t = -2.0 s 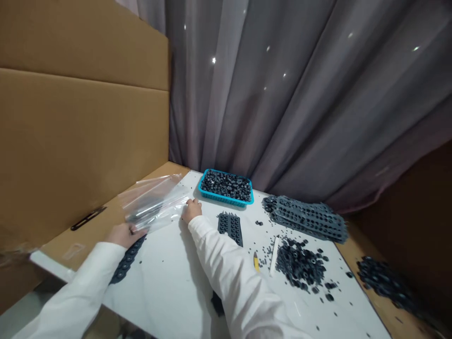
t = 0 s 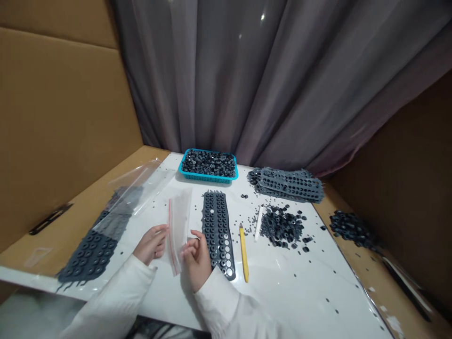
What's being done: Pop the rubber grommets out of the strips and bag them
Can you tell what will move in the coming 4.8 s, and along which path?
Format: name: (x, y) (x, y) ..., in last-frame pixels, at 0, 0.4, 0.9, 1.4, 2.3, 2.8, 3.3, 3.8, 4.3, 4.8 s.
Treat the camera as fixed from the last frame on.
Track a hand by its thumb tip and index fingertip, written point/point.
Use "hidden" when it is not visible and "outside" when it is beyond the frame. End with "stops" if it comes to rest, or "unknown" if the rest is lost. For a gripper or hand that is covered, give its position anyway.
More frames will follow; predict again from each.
clear zip bag with red seal: (179, 226) (180, 224) (177, 225) (181, 224) (180, 225) (206, 221) (213, 213) (427, 246) outside (392, 256)
left hand: (173, 227)/(170, 229) (189, 244)/(177, 249) (198, 252)/(187, 266) (197, 241)/(180, 257) (161, 208)/(154, 226) (205, 225)/(195, 249) (183, 211)/(174, 233) (238, 262)/(237, 261) (290, 196)/(286, 198) (369, 242)/(306, 226)
right hand: (183, 250)/(190, 234) (184, 249)/(189, 236) (191, 241)/(190, 256) (195, 241)/(197, 257) (232, 234)/(233, 241) (250, 214)/(249, 224) (284, 217)/(273, 224) outside outside (400, 169)/outside

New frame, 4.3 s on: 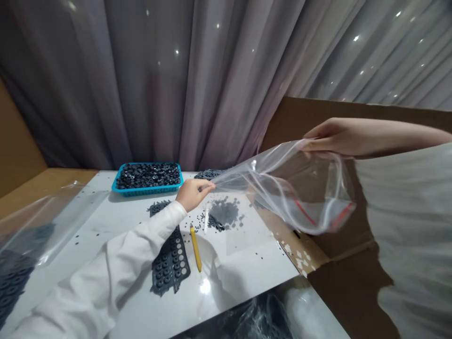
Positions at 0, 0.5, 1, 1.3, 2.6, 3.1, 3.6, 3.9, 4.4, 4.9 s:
clear zip bag with red seal: (290, 186) (248, 201) (205, 217) (198, 236) (187, 196) (165, 224) (173, 211) (167, 197) (136, 219) (87, 240)
left hand: (216, 187)/(216, 189) (240, 198)/(214, 200) (181, 183)/(173, 185) (180, 217)/(156, 211) unknown
right hand: (296, 141)/(309, 161) (245, 156)/(272, 168) (229, 183)/(247, 191) (221, 177)/(230, 191) (208, 147)/(216, 140) (201, 115)/(201, 114) (205, 130)/(218, 148) (212, 133)/(223, 151) (149, 166)/(167, 168) (163, 166)/(171, 171)

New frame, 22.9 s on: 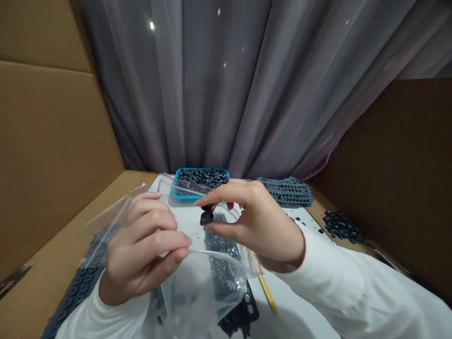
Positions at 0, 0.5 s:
black rubber grommet piece: (207, 215) (197, 219)
left hand: (181, 241)/(186, 245) (190, 225)/(190, 221)
right hand: (205, 224)/(196, 207) (194, 226)/(189, 215)

